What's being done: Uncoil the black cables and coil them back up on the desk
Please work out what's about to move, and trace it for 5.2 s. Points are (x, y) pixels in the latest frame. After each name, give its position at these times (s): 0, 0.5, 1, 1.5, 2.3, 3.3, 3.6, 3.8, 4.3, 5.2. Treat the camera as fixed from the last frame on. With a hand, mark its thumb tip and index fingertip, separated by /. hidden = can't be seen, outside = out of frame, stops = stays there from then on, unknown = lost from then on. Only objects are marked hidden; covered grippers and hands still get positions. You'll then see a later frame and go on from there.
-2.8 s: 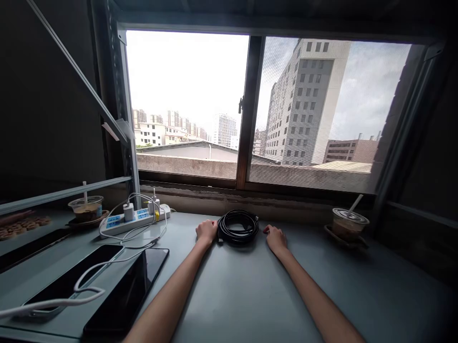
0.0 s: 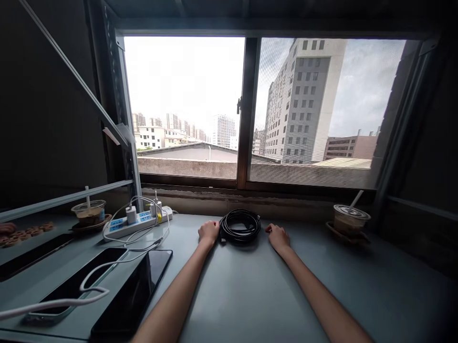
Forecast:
left hand: (216, 223)/(216, 229) (216, 223)/(217, 230) (215, 223)/(217, 230) (215, 223)/(216, 229) (215, 223)/(217, 230) (215, 224)/(217, 229) (215, 223)/(217, 229) (216, 223)/(217, 230) (216, 223)/(217, 229) (259, 242)/(249, 229)

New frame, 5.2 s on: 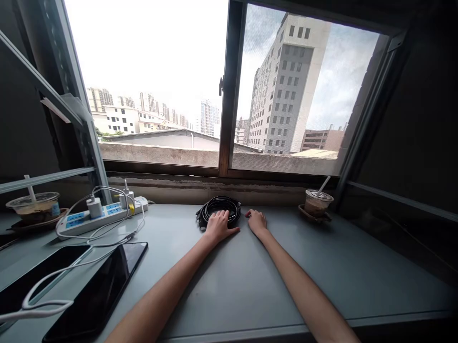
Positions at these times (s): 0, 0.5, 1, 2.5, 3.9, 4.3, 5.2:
black HDMI cable: (220, 209) (192, 208) (180, 209) (158, 191) (208, 183) (213, 171) (214, 163)
coiled black cable bundle: (218, 213) (190, 212) (176, 215) (172, 207) stops
left hand: (239, 227)/(229, 216) (211, 216)/(203, 210) (197, 214)/(190, 211) (191, 163)/(199, 169) (208, 146)/(218, 146) (223, 144)/(235, 146) (148, 126)/(175, 147)
right hand: (253, 218)/(247, 217) (253, 217)/(247, 217) (252, 218)/(247, 219) (252, 217)/(247, 216) (231, 147)/(229, 160) (227, 145)/(223, 149) (298, 141)/(290, 136)

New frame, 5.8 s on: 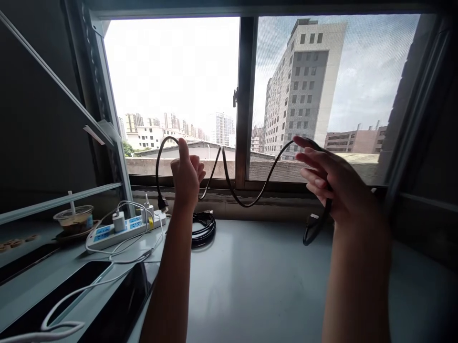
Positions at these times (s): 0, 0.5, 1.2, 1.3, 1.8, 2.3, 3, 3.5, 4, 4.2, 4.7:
black HDMI cable: (240, 191) (250, 194) (257, 212) (264, 216) (270, 184) (258, 191) (267, 162) (263, 170) (242, 169) (236, 168) (243, 177)
left hand: (183, 139)/(193, 169) (217, 151)/(232, 176) (253, 162)/(262, 181) (254, 158)/(260, 172) (252, 170)/(255, 177) (238, 159)/(229, 180) (267, 174)/(273, 184) (257, 156)/(260, 163) (231, 144)/(231, 157) (219, 140)/(206, 167) (228, 150)/(226, 165)
right hand: (302, 152)/(294, 140) (292, 147)/(280, 143) (252, 182)/(246, 170) (264, 174)/(257, 167) (276, 155)/(276, 144) (263, 160)/(266, 174) (278, 145)/(276, 137) (280, 155)/(282, 156) (259, 159)/(257, 169) (255, 166)/(258, 179) (249, 173)/(254, 179)

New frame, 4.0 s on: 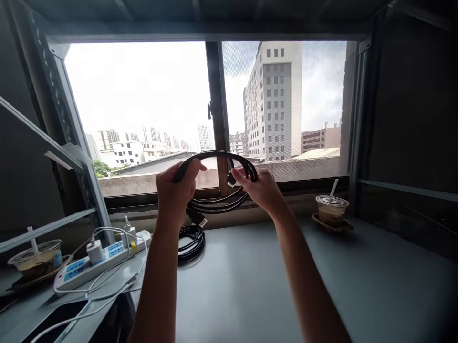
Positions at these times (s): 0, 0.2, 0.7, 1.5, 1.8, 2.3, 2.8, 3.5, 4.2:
black HDMI cable: (216, 181) (209, 181) (219, 188) (218, 191) (218, 187) (220, 196) (233, 205) (235, 237) (238, 241)
left hand: (200, 160)/(203, 172) (189, 159)/(181, 184) (203, 164)/(203, 178) (214, 179)/(196, 189) (221, 181)/(208, 183) (209, 189)/(207, 187) (219, 214)/(220, 218) (225, 236)/(220, 234) (222, 235)/(218, 242)
right hand: (231, 170)/(233, 178) (225, 178)/(232, 188) (223, 184)/(229, 189) (233, 187)/(235, 180) (235, 182)/(237, 176) (234, 185)/(230, 168) (244, 194)/(241, 184) (247, 231)/(246, 224) (251, 227)/(252, 223)

